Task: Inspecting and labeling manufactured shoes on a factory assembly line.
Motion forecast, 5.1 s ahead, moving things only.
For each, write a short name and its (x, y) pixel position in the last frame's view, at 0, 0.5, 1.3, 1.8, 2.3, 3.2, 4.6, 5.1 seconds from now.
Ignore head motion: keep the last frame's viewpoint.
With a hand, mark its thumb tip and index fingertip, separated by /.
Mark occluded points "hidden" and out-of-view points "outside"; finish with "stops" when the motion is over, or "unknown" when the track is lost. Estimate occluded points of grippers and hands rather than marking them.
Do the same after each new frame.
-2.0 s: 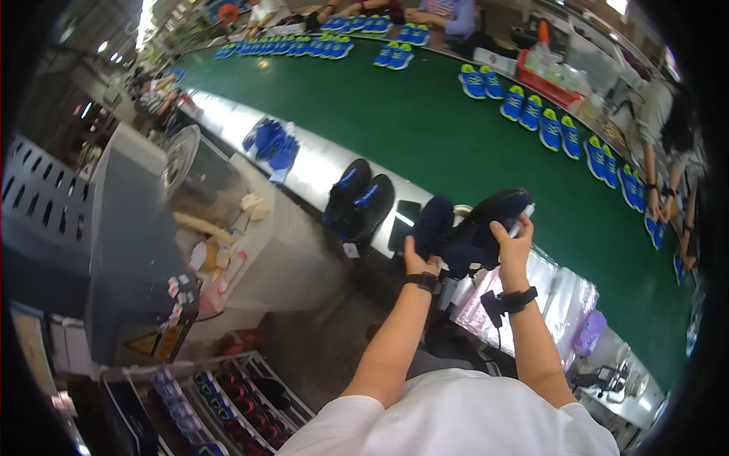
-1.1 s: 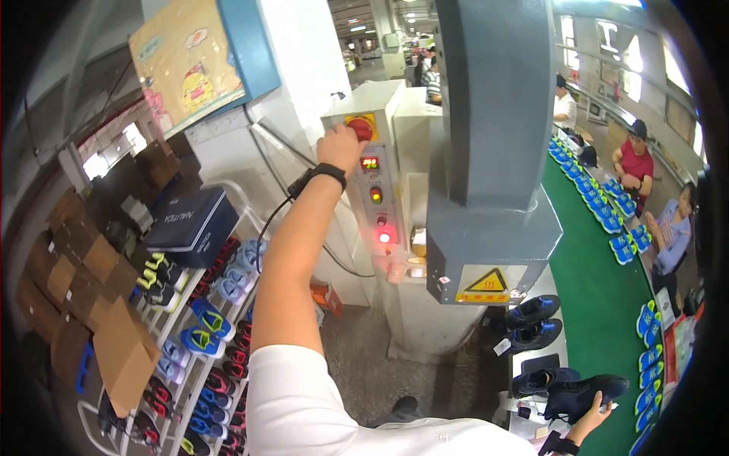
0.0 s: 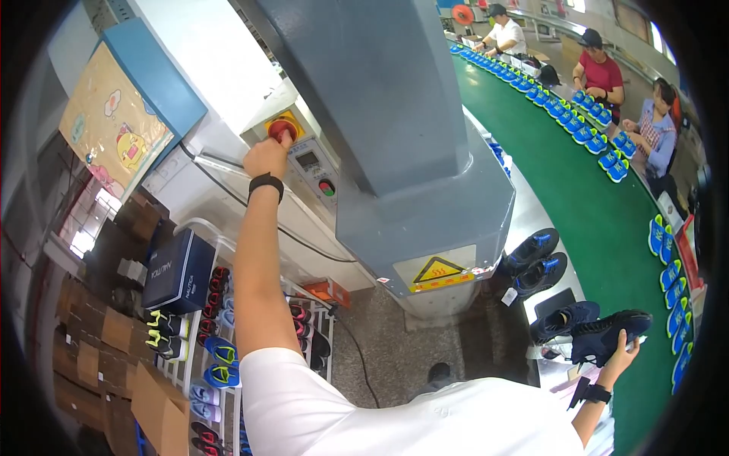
navy blue sneaker: (609, 335) (606, 335) (614, 326) (620, 326) (606, 335) (604, 341) (592, 330) (590, 329)
glue syringe: hidden hidden hidden hidden (636, 338) (642, 314) (628, 306) (627, 310)
left hand: (287, 132)/(273, 150) (292, 129)/(280, 149) (301, 134)/(282, 138) (277, 120)/(285, 140) (425, 327)/(424, 335) (606, 333)/(603, 331) (583, 330)/(587, 328) (584, 330)/(587, 328)
right hand: (625, 331)/(634, 334) (625, 331)/(632, 334) (633, 322)/(639, 324) (638, 329)/(646, 329) (617, 334)/(632, 335) (616, 327)/(632, 321) (607, 315)/(617, 313) (601, 319)/(619, 318)

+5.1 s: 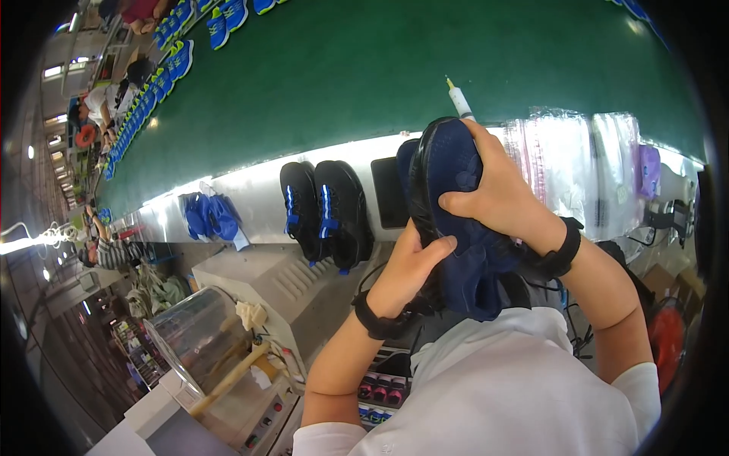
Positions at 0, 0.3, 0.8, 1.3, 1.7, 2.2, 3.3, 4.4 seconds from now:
navy blue sneaker: (458, 219) (455, 214) (365, 236) (384, 228) (394, 214) (459, 283) stops
glue syringe: (460, 103) (459, 94) (419, 133) (409, 132) (416, 84) (504, 217) (490, 221) (491, 217)
left hand: (451, 240)/(452, 204) (445, 235)/(447, 206) (352, 257)/(385, 228) (375, 252)/(397, 226) (382, 234)/(394, 211) (463, 269)/(470, 253) (461, 274)/(463, 252) (458, 274)/(468, 240)
right hand: (449, 196)/(464, 123) (441, 191)/(459, 120) (431, 146)/(432, 146) (402, 117)/(426, 137) (442, 84)/(434, 91) (595, 104)/(552, 210) (558, 123)/(541, 216) (549, 129)/(554, 208)

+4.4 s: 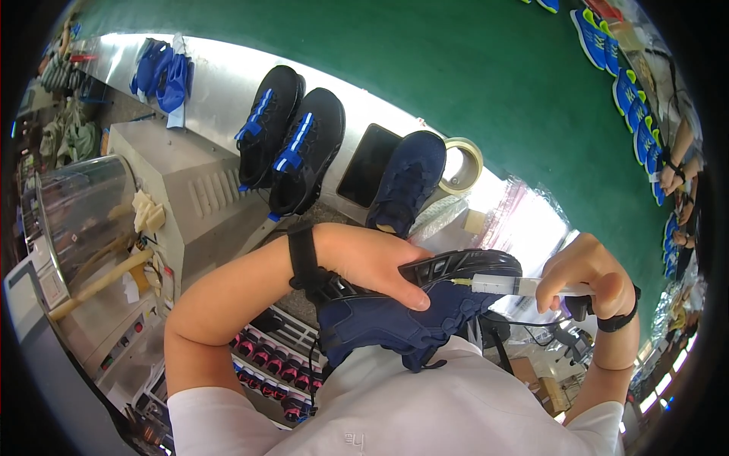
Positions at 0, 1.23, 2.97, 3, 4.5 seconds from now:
navy blue sneaker: (408, 310) (411, 308) (395, 232) stops
glue syringe: (507, 285) hidden (464, 191) (462, 190) (473, 186)
left hand: (426, 307)/(437, 270) (425, 306)/(436, 268) (404, 194)/(310, 93) (404, 191)/(312, 89) (353, 156)/(341, 130)

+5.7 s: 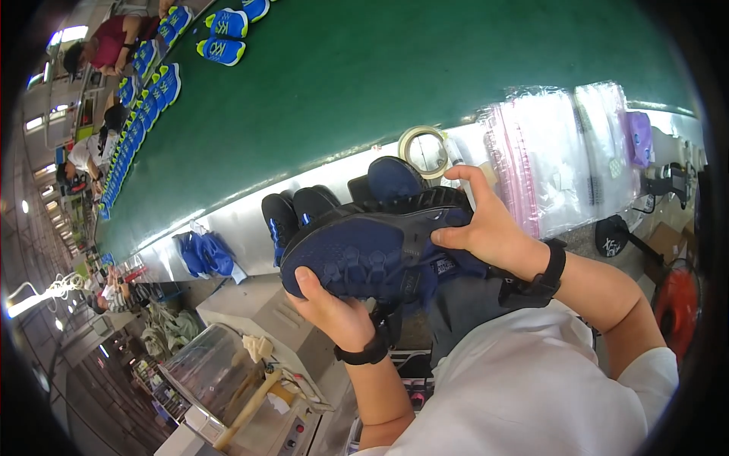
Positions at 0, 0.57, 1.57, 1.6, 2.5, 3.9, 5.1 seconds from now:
navy blue sneaker: (382, 253) (380, 251) (404, 244) (408, 239) (445, 164) (241, 247) (249, 241)
navy blue sneaker: (395, 182) (395, 182) (395, 182) (395, 182) (407, 188) (218, 248) (222, 245)
glue syringe: (460, 166) (460, 180) (477, 163) (473, 158) hidden (392, 173) (314, 178)
black sneaker with blue stripe: (317, 203) (317, 203) (317, 203) (317, 203) (317, 203) (317, 203) (360, 236)
left hand: (299, 271)/(301, 249) (296, 261)/(319, 236) (320, 251)/(337, 232) (325, 245)/(338, 229) (481, 214)/(446, 217) (240, 266)/(228, 263) (299, 262)/(287, 230)
right hand: (438, 237)/(450, 178) (462, 209)/(446, 183) (479, 250)/(467, 185) (483, 258)/(475, 182) (491, 203)/(500, 168) (421, 216)/(403, 196) (342, 245)/(333, 192)

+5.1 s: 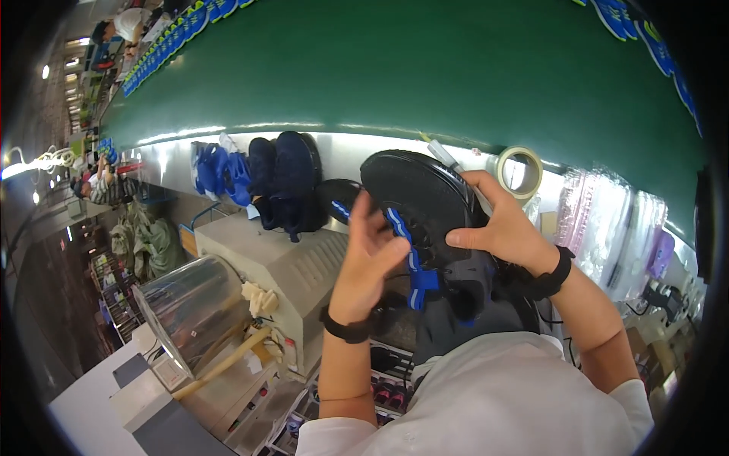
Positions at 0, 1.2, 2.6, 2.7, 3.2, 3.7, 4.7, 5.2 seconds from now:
glue syringe: (447, 158) (454, 174) (484, 191) (484, 192) (481, 192) (509, 214) (521, 133) (516, 128)
black sneaker with blue stripe: (431, 228) (430, 250) (414, 234) (412, 235) (412, 229) (400, 233) (490, 221) (490, 228)
left hand: (404, 240)/(378, 194) (414, 194)/(392, 179) (443, 247)/(403, 200) (445, 248)/(398, 203) (451, 250)/(379, 212) (407, 263)/(391, 230) (493, 266)/(446, 192) (486, 237)/(479, 215)
right hand: (451, 239)/(454, 180) (451, 230)/(455, 197) (458, 242)/(480, 199) (459, 238)/(480, 198) (458, 229)/(478, 199) (484, 266)/(499, 219) (496, 215)/(508, 161) (491, 209)/(508, 155)

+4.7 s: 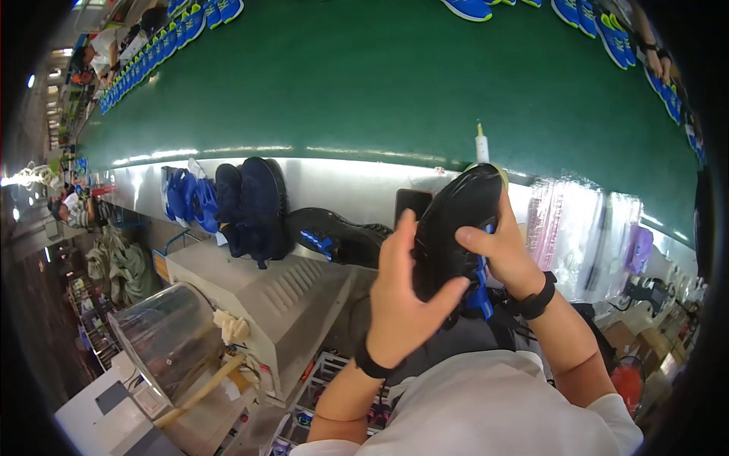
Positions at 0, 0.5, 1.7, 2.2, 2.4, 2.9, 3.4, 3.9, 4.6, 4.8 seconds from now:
glue syringe: (482, 148) (477, 144) (478, 163) (475, 170) (476, 167) (478, 162) (481, 166) (489, 162) (488, 164) (490, 158)
black sneaker with blue stripe: (458, 237) (460, 242) (448, 258) (448, 266) (448, 260) (445, 258) (443, 257) (445, 256) (447, 263) (452, 266)
left hand: (459, 284)/(405, 215) (451, 256)/(443, 234) (411, 232)/(415, 216) (413, 237)/(416, 223) (413, 234)/(413, 214) (432, 264)/(443, 257) (429, 260)/(441, 253) (427, 268)/(438, 251) (428, 275)/(429, 255) (429, 283)/(431, 263)
right hand: (458, 234)/(471, 177) (453, 228)/(471, 171) (444, 239)/(476, 186) (443, 244)/(475, 191) (445, 237)/(471, 191) (447, 239)/(468, 190) (448, 232)/(477, 190) (450, 233)/(486, 182) (444, 248)/(483, 190) (461, 234)/(476, 188)

